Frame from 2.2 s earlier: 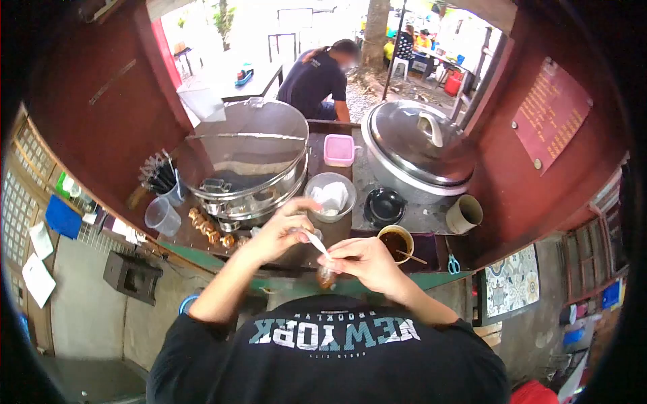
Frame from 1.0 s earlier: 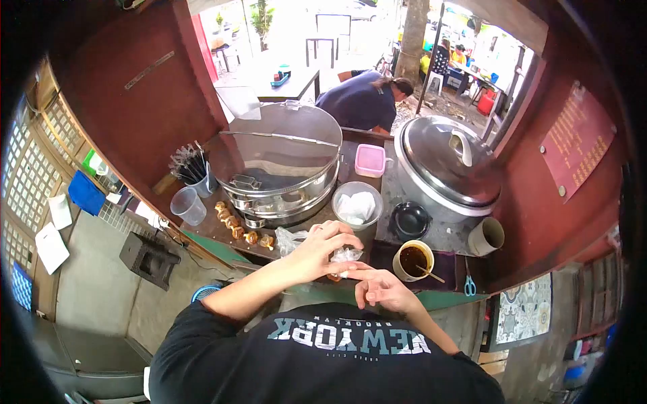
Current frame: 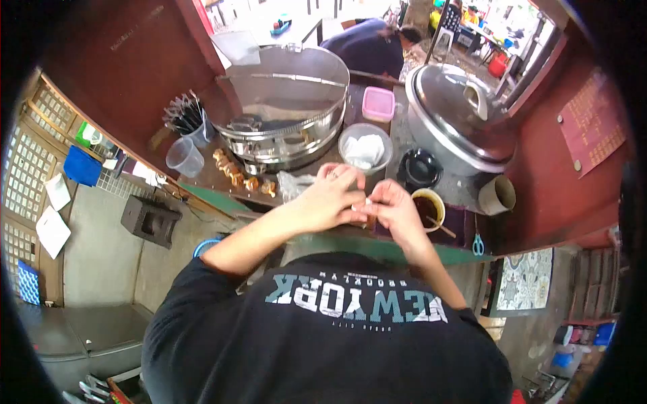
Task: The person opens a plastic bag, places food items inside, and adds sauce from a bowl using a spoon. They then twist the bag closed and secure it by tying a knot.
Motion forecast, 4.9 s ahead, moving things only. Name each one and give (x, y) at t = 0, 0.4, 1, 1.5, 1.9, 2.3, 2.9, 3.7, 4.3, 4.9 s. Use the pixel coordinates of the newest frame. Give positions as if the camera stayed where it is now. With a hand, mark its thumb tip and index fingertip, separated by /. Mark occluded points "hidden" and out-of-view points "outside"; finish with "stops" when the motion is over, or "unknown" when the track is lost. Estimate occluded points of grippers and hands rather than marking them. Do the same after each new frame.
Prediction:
knotted clear plastic bag of sauce: (364, 205) (373, 198) (383, 194) (400, 200) (398, 220) (400, 216) (390, 223) (381, 206) (305, 179) (321, 156)
left hand: (362, 220)/(358, 205) (361, 205)/(357, 200) (377, 203)/(381, 198) (378, 211)/(382, 208) (370, 233)/(370, 226) (371, 239)/(368, 238) (366, 236)/(366, 237) (360, 238)/(353, 234) (310, 202)/(313, 195) (355, 151)/(353, 150)
right hand: (367, 204)/(375, 195) (374, 197)/(372, 187) (382, 196)/(384, 184) (388, 197)/(387, 194) (375, 224)/(372, 218) (375, 225)/(373, 230) (361, 232)/(359, 224) (372, 221)/(370, 225) (336, 195)/(330, 175) (381, 222)/(379, 219)

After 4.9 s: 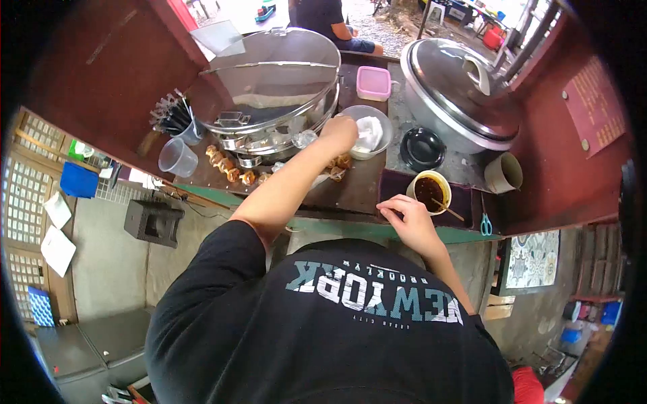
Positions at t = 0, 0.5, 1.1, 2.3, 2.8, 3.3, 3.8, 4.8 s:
clear plastic bag: hidden hidden (362, 145) (346, 204) (374, 195) (352, 207) (357, 199) (352, 177)
left hand: (353, 134)/(351, 133) (360, 139)/(356, 133) (366, 154)/(361, 152) (340, 184)/(332, 179) (367, 203)/(369, 199) (343, 194)/(343, 178) (336, 186)/(344, 170) (332, 175)/(329, 155)
right hand: (385, 211)/(383, 207) (410, 214)/(407, 209) (393, 189)/(405, 162) (395, 193)/(395, 175) (374, 192)/(378, 186) (364, 203)/(370, 201) (378, 192)/(373, 191) (382, 194)/(388, 187)

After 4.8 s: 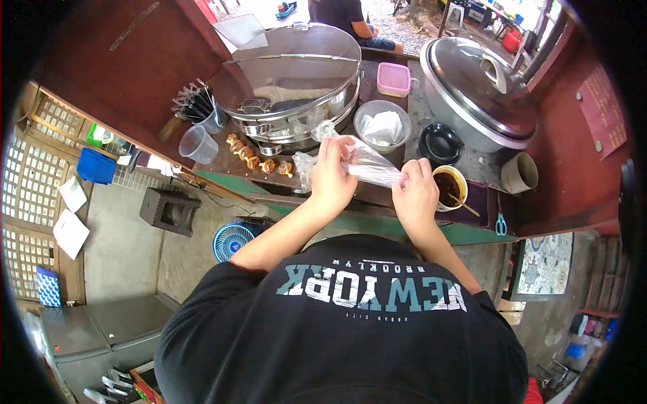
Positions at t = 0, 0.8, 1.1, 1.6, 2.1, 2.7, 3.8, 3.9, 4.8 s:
clear plastic bag: (371, 165) (372, 166) (376, 169) (383, 179) (387, 184) (388, 182) (384, 171) (388, 178) (406, 187)
left hand: (352, 162)/(349, 142) (337, 155)/(340, 133) (352, 171)/(354, 148) (365, 166)/(364, 144) (380, 176)/(380, 167) (387, 180)/(391, 169) (389, 162)/(397, 155) (395, 175)/(404, 165) (404, 173)/(416, 171)
right hand: (400, 183)/(406, 176) (403, 170)/(408, 161) (412, 173)/(415, 159) (400, 187)/(403, 186) (397, 186)/(405, 173) (392, 183)/(399, 156) (408, 175)/(406, 169) (402, 186)/(398, 178) (471, 211)/(471, 207)

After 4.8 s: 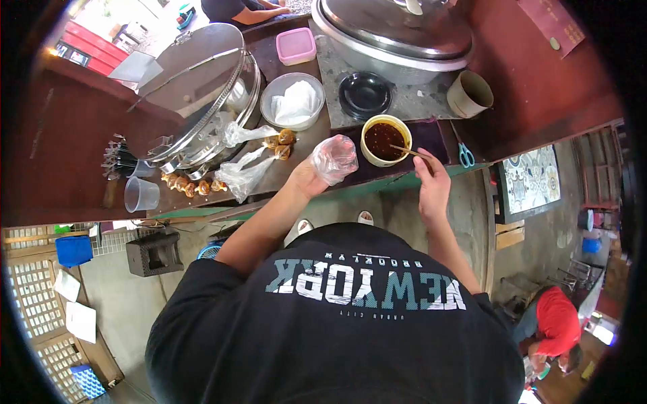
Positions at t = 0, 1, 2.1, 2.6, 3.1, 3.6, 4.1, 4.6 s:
clear plastic bag: (335, 159) (346, 159) stops
long gold spoon: (406, 150) (387, 152) (398, 151) (400, 150) (401, 150) (372, 156) (371, 161) (401, 141)
left hand: (326, 145)/(339, 138) (337, 147)/(350, 138) stops
right hand: (419, 159)/(418, 153) (409, 158)/(403, 157) (435, 156)/(424, 155) (436, 156)/(425, 154) (436, 157)/(426, 154) (402, 164)/(394, 162) (395, 176)/(391, 170) (437, 151)/(425, 148)

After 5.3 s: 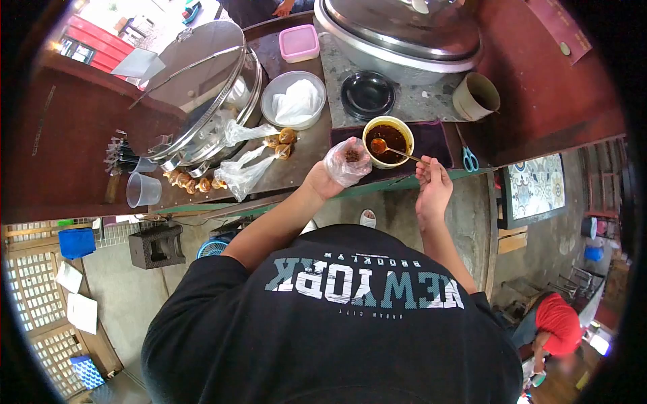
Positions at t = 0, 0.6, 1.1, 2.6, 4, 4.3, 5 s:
long gold spoon: (398, 153) (386, 154) (383, 154) (401, 151) (398, 143) (391, 151) (400, 152)
right hand: (435, 160)/(424, 159) (425, 160)/(414, 158) (424, 161)/(412, 158) (437, 160)/(426, 158) (433, 154)/(422, 151) (421, 158)/(411, 156) (435, 161)/(426, 158)

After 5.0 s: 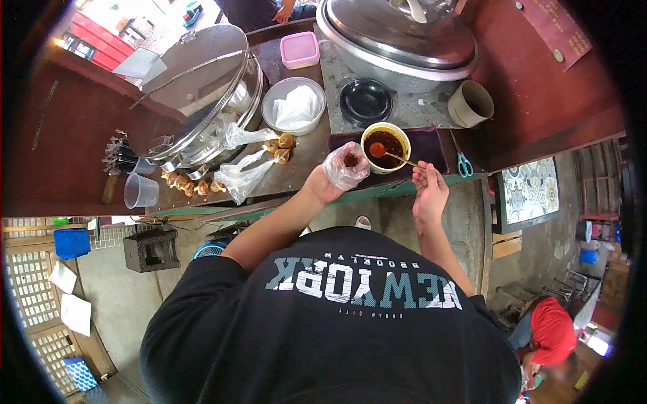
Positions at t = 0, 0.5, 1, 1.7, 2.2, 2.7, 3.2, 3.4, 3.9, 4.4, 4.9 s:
clear plastic bag: (347, 166) (346, 166) (347, 168) (346, 167) (332, 163) (288, 169) (275, 174) (276, 178) (300, 132) (266, 150) (274, 185)
long gold spoon: (397, 158) (396, 155) (376, 158) (390, 153) (408, 154) stops
left hand: (342, 149)/(353, 148) (343, 150)/(354, 146) (338, 152)/(354, 148) (342, 152)/(354, 148) (317, 149)/(337, 141) (273, 154)/(289, 141) (274, 189)/(266, 144) (282, 197)/(279, 144) (298, 151)/(294, 126) (248, 163)/(246, 115) (303, 187)/(305, 144)
right hand: (431, 166)/(422, 163) (433, 165)/(423, 162) (417, 167)/(404, 164) (431, 162)/(417, 158) (422, 153)/(428, 147) (320, 173)/(313, 179) (287, 149)/(282, 151) (280, 145)/(273, 147) (288, 163)/(289, 140) (300, 161)/(307, 167) (292, 172)/(302, 186)

